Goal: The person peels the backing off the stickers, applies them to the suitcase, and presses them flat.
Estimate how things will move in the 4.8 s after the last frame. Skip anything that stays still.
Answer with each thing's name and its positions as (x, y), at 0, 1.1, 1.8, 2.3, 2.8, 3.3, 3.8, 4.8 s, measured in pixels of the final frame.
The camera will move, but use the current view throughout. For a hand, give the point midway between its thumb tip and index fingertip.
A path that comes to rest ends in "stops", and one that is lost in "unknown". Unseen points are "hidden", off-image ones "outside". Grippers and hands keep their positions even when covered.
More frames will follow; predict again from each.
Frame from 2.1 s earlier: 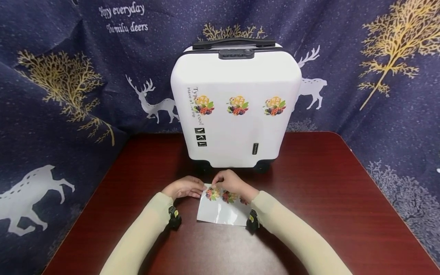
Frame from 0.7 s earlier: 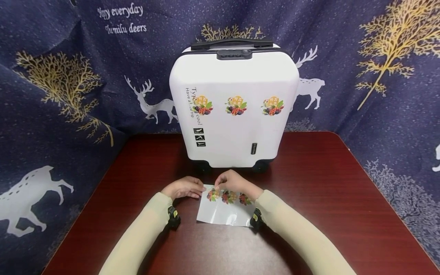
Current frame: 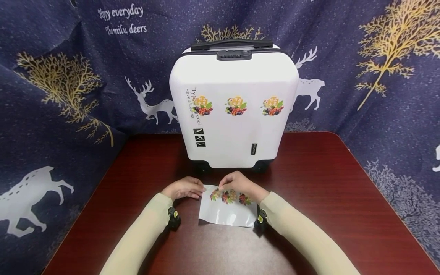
fruit sticker: (216, 195) (218, 194) (220, 192) (220, 189) (216, 176) (210, 169) (208, 163) (206, 148)
right hand: (218, 189) (221, 188) (225, 187) (226, 186) (224, 177) (217, 170) (215, 165) (214, 151)

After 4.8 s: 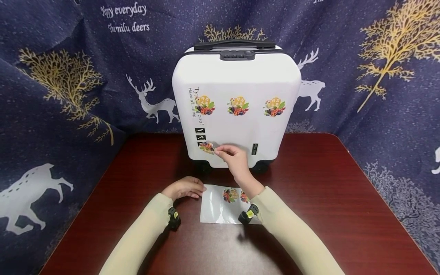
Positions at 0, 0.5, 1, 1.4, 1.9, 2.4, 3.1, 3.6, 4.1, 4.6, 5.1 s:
right hand: (215, 151) (214, 147) stops

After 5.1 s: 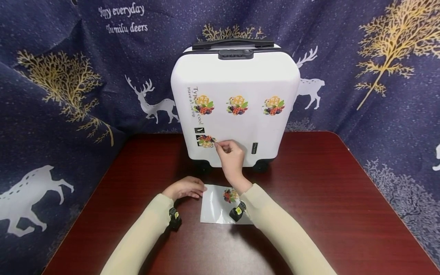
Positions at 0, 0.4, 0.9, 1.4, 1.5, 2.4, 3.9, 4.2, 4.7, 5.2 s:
right hand: (215, 144) (216, 146) (219, 151) (223, 157) (224, 159) (227, 175) (232, 190) stops

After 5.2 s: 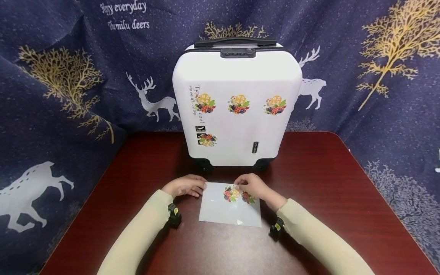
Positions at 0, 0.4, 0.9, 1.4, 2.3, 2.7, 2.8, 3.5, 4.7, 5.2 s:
left hand: (206, 187) (212, 184) (220, 183) (222, 188) stops

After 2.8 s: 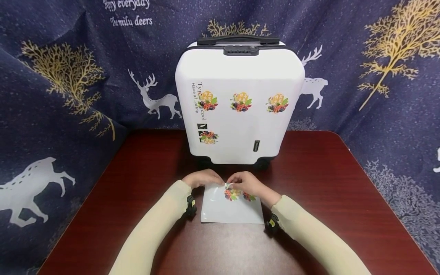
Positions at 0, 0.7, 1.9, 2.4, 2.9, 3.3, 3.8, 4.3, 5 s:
right hand: (229, 186) (228, 185) (228, 185) (229, 187) (230, 186) (232, 188) (234, 191) (236, 193) (240, 193)

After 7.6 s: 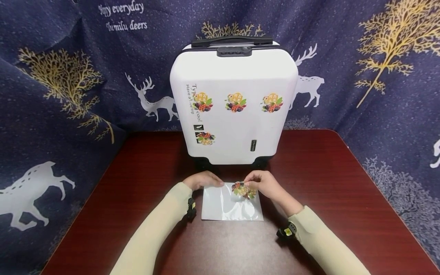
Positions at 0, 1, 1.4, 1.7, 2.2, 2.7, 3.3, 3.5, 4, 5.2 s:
fruit sticker: (240, 189) (239, 177) (238, 172) (238, 169) (237, 163) (236, 154) (236, 147) (235, 146) (235, 143) (234, 139)
right hand: (244, 184) (246, 174) (245, 170) (246, 166) (246, 161) (244, 155) (243, 148) (243, 147) (242, 144) (241, 138)

